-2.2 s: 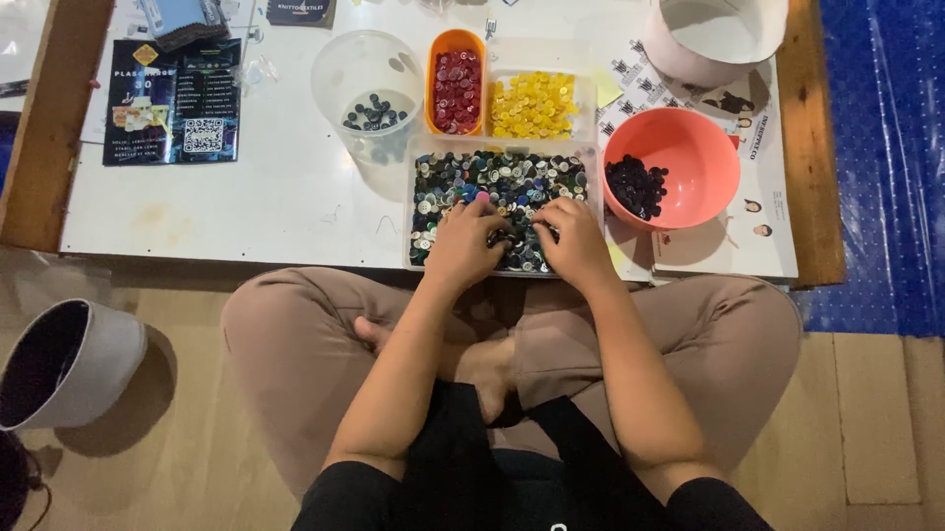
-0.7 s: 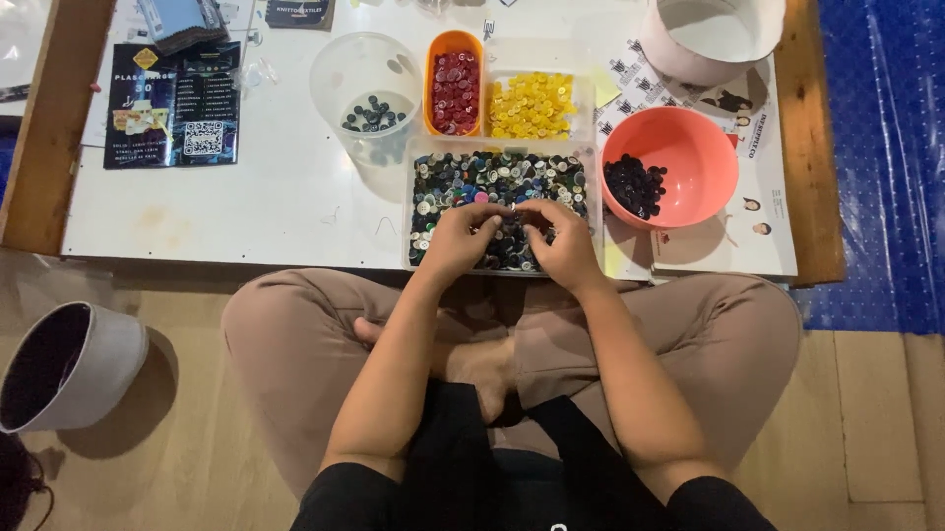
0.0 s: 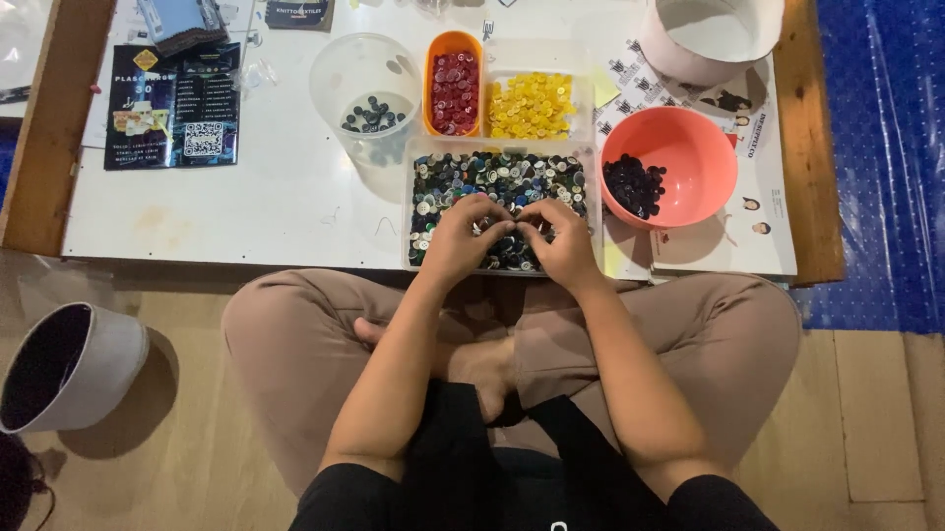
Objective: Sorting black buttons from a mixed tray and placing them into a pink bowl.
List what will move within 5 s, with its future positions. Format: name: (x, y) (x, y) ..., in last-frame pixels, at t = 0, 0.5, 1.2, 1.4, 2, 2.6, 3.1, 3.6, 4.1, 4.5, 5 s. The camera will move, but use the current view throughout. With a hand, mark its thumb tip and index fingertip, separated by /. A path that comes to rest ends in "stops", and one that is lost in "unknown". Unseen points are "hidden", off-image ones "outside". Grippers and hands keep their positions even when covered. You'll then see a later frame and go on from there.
black button: (514, 220) (648, 192) hidden hidden hidden hidden hidden hidden hidden hidden hidden
left hand: (511, 223)/(511, 217) (515, 261)/(509, 253) (506, 224)/(505, 224) (510, 226)/(512, 227) (509, 257)/(503, 250) (509, 225)/(504, 227) (510, 245)/(514, 233) (512, 251)/(511, 244) (506, 228)/(511, 216) (509, 230)/(515, 214) (502, 228)/(508, 218)
right hand: (519, 218)/(517, 215) (639, 194)/(643, 190) (520, 231)/(514, 220) (516, 229)/(512, 221) (627, 203)/(615, 199) (586, 198)/(576, 195) (544, 207)/(545, 203) (621, 195)/(620, 189) (543, 209)/(533, 209) (516, 224)/(515, 217) (600, 192)/(589, 190)

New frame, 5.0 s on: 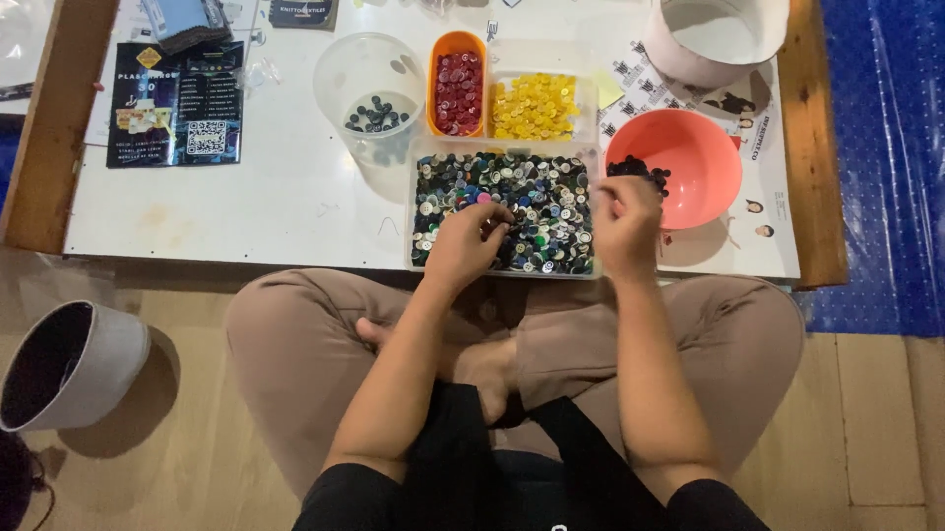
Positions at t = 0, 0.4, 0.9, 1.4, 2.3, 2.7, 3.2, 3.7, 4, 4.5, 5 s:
left hand: (505, 227)/(511, 218) (498, 224)/(501, 216) (500, 225)/(498, 222) (503, 223)/(501, 218) (501, 229)/(500, 224) (507, 227)/(510, 222) (514, 229)/(518, 221) (515, 244)/(516, 227) (510, 240)/(515, 233) (499, 235)/(506, 226) (500, 236)/(507, 229)
right hand: (603, 192)/(592, 191) (623, 195)/(616, 187) (551, 225)/(544, 219) (538, 232)/(531, 218) (536, 233)/(528, 221) (539, 229)/(531, 220) (523, 228)/(529, 226) (599, 197)/(601, 198) (542, 226)/(537, 220) (535, 239)/(532, 230) (533, 238)/(534, 230)

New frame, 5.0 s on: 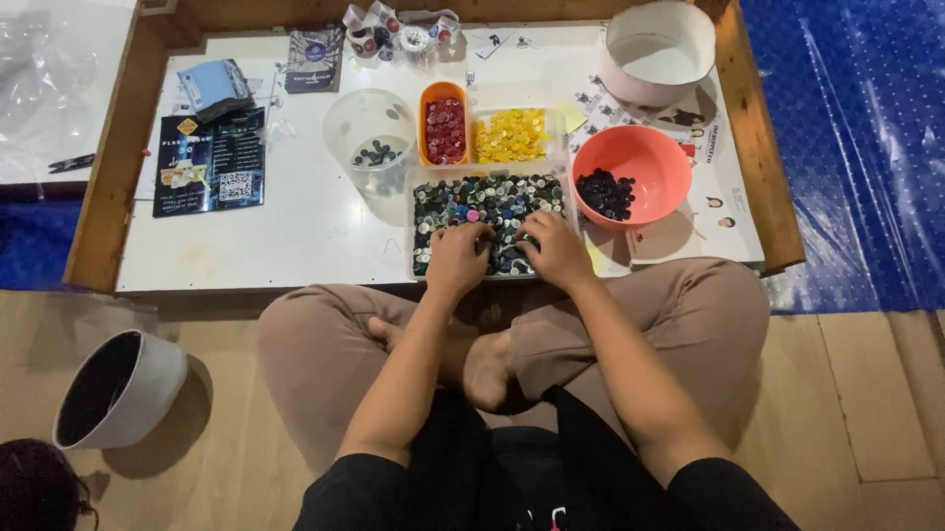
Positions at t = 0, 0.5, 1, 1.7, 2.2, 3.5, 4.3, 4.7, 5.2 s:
left hand: (489, 245)/(494, 238) (489, 244)/(492, 233) (486, 239)/(491, 231) (490, 242)/(494, 231) (493, 250)/(500, 238) (498, 242)/(499, 236) (501, 248)/(479, 210) (497, 256)/(488, 221) (477, 229)/(476, 214)
right hand: (518, 244)/(518, 238) (528, 227)/(521, 222) (549, 213)/(546, 208) (513, 240)/(503, 225) (506, 246)/(509, 238) (514, 235)/(509, 223) (591, 204)/(593, 194) (500, 260)/(502, 240) (534, 231)/(524, 216)

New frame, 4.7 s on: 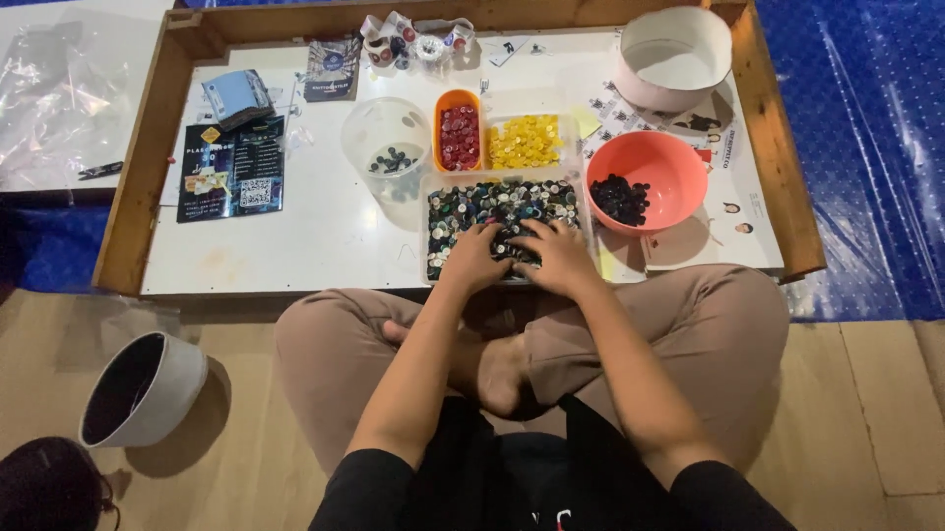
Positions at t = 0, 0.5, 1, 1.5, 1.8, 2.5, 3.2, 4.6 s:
left hand: (511, 262)/(502, 227) (490, 235)/(490, 220) (468, 229)/(477, 211) (499, 248)/(501, 238) (499, 234)/(500, 229) (503, 248)/(509, 237) (511, 251)/(512, 244) (498, 235)/(497, 234)
right hand: (513, 265)/(516, 246) (548, 237)/(538, 222) (544, 231)/(536, 219) (528, 249)/(527, 240) (536, 234)/(534, 227) (522, 247)/(522, 237) (519, 249)/(519, 242) (571, 213)/(570, 219)

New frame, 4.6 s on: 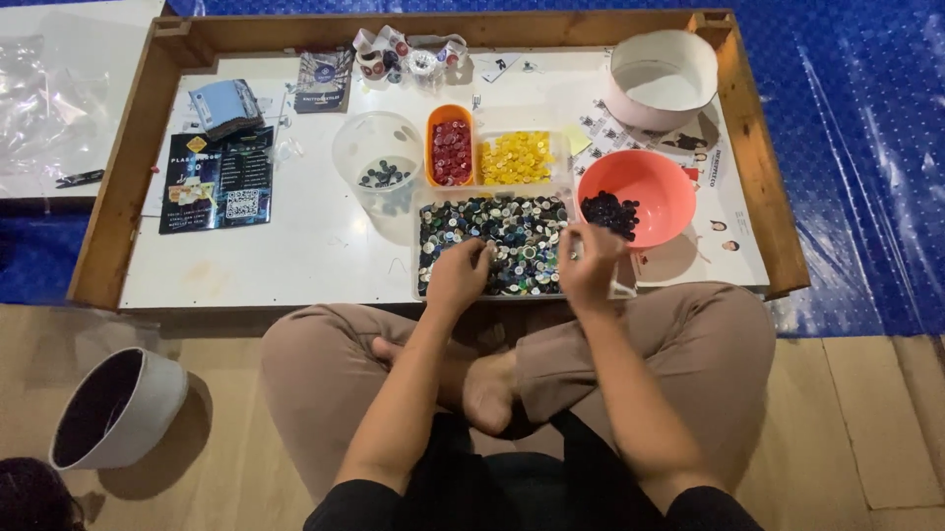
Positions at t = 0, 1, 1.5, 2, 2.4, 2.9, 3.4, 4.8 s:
left hand: (491, 251)/(490, 251) (500, 261)/(499, 258) (485, 258)/(484, 255) (494, 262)/(487, 258) (495, 268)/(500, 256) (488, 259)/(492, 252) (494, 270)/(503, 254) (492, 262)/(498, 254)
right hand: (564, 231)/(563, 236) (514, 265)/(512, 253) (576, 223)/(576, 230) (540, 247)/(535, 246) (510, 266)/(512, 254) (562, 226)/(561, 230) (535, 245)/(529, 238) (520, 260)/(514, 251)

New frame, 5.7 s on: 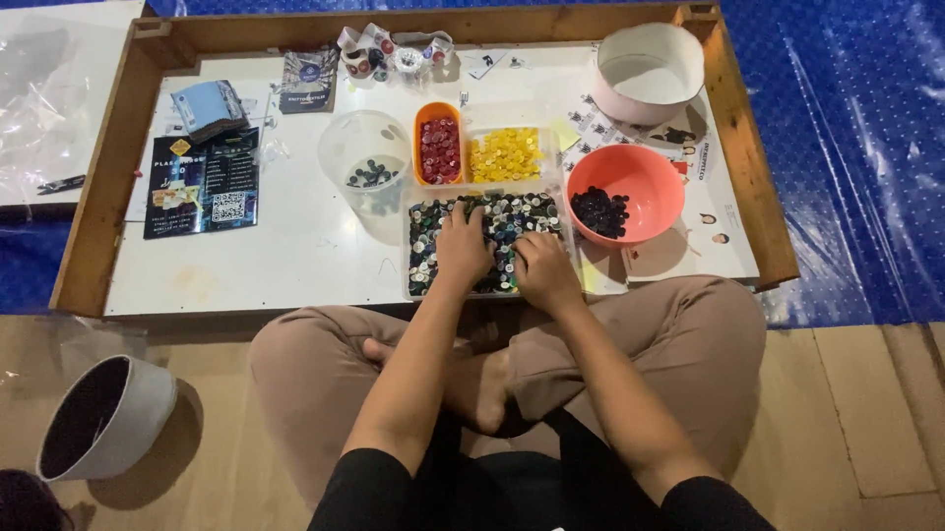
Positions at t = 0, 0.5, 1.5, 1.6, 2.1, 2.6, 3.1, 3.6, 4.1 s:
black button: hidden hidden hidden hidden (503, 254) (519, 245) (607, 218) hidden hidden
left hand: (493, 243)/(480, 210) (480, 252)/(485, 241) (470, 241)/(472, 230) (471, 239)/(475, 231) (492, 262)/(502, 253) (479, 254)/(485, 245) (489, 257)/(488, 246) (491, 251)/(487, 250) (487, 247)/(491, 243)
right hand: (518, 255)/(513, 250) (518, 256)/(514, 252) (520, 255)/(515, 250) (518, 255)/(514, 250) (502, 257)/(502, 246) (518, 246)/(517, 243) (604, 222)/(608, 223) (538, 240)/(536, 239) (514, 251)/(518, 244)

